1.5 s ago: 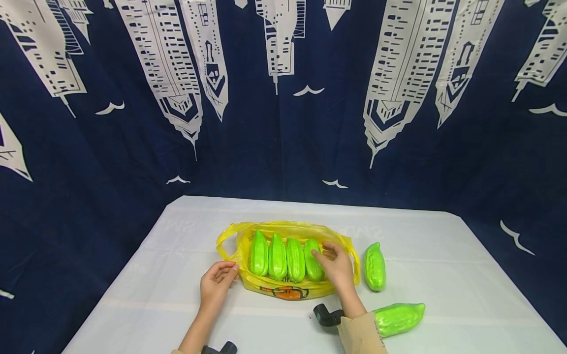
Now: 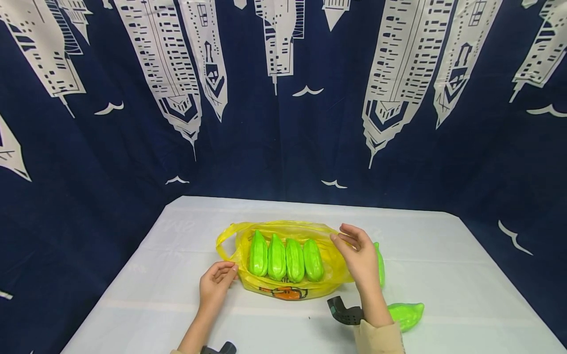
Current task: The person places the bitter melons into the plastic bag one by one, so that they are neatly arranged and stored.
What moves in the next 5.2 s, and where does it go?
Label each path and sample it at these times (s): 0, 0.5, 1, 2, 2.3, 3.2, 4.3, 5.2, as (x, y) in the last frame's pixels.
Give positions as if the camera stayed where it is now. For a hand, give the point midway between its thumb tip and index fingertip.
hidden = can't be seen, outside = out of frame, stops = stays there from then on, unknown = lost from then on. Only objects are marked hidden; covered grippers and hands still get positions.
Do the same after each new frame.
green bitter melon: (378, 266) (378, 266) (378, 266) (378, 266) (378, 266) (377, 269) (380, 266) (380, 251)
right hand: (343, 230) (363, 228) (378, 229) (384, 239) (383, 242) (384, 253) (388, 254) (391, 240)

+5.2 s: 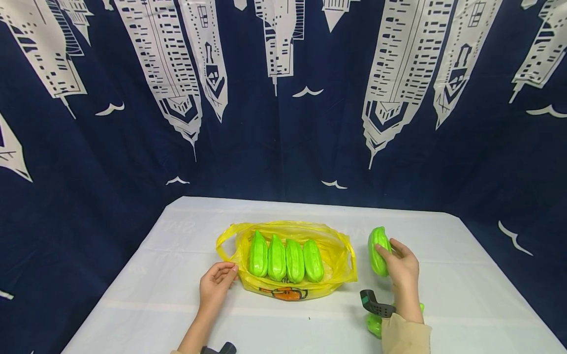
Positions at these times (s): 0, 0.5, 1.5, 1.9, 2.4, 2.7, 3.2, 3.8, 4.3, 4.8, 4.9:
green bitter melon: (380, 252) (373, 245) (353, 236) (342, 235) (329, 236) (321, 237) (310, 242) (297, 250) (284, 249) (278, 249) (277, 249)
right hand: (391, 240) (387, 234) (365, 227) (355, 227) (341, 228) (332, 230) (321, 232) (308, 237) (296, 239) (288, 237) (287, 237)

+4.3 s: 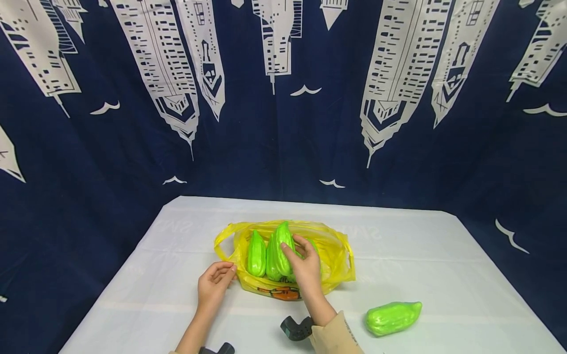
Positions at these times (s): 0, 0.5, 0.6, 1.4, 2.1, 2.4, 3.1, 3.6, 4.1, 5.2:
green bitter melon: (283, 249) (276, 249) (275, 248) (271, 248) (269, 248) (265, 250) stops
right hand: (295, 239) (286, 237) (285, 237) (278, 237) (277, 237) (277, 237) (281, 237) (288, 237) (300, 238) (332, 251)

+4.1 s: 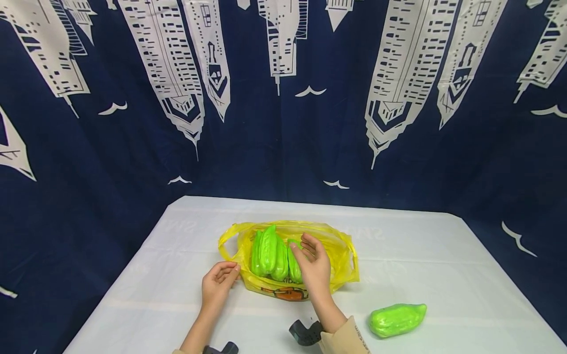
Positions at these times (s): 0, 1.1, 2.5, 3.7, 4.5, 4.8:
right hand: (304, 238) (336, 252) (374, 277) (420, 297) (412, 303) (409, 304)

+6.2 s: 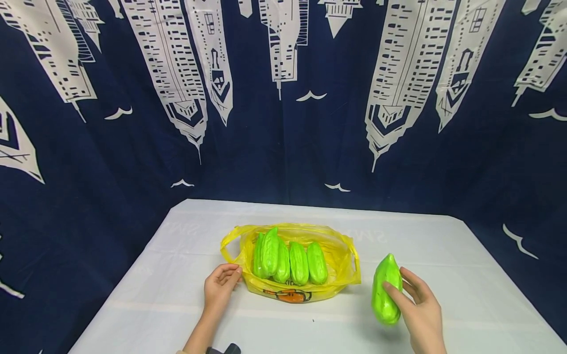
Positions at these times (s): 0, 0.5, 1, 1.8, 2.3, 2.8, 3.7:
green bitter melon: (386, 290) (370, 270) (343, 254) (314, 234) (307, 238) (305, 247) (306, 251)
right hand: (400, 273) (383, 254) (355, 241) (325, 223) (317, 226) (314, 234) (314, 238)

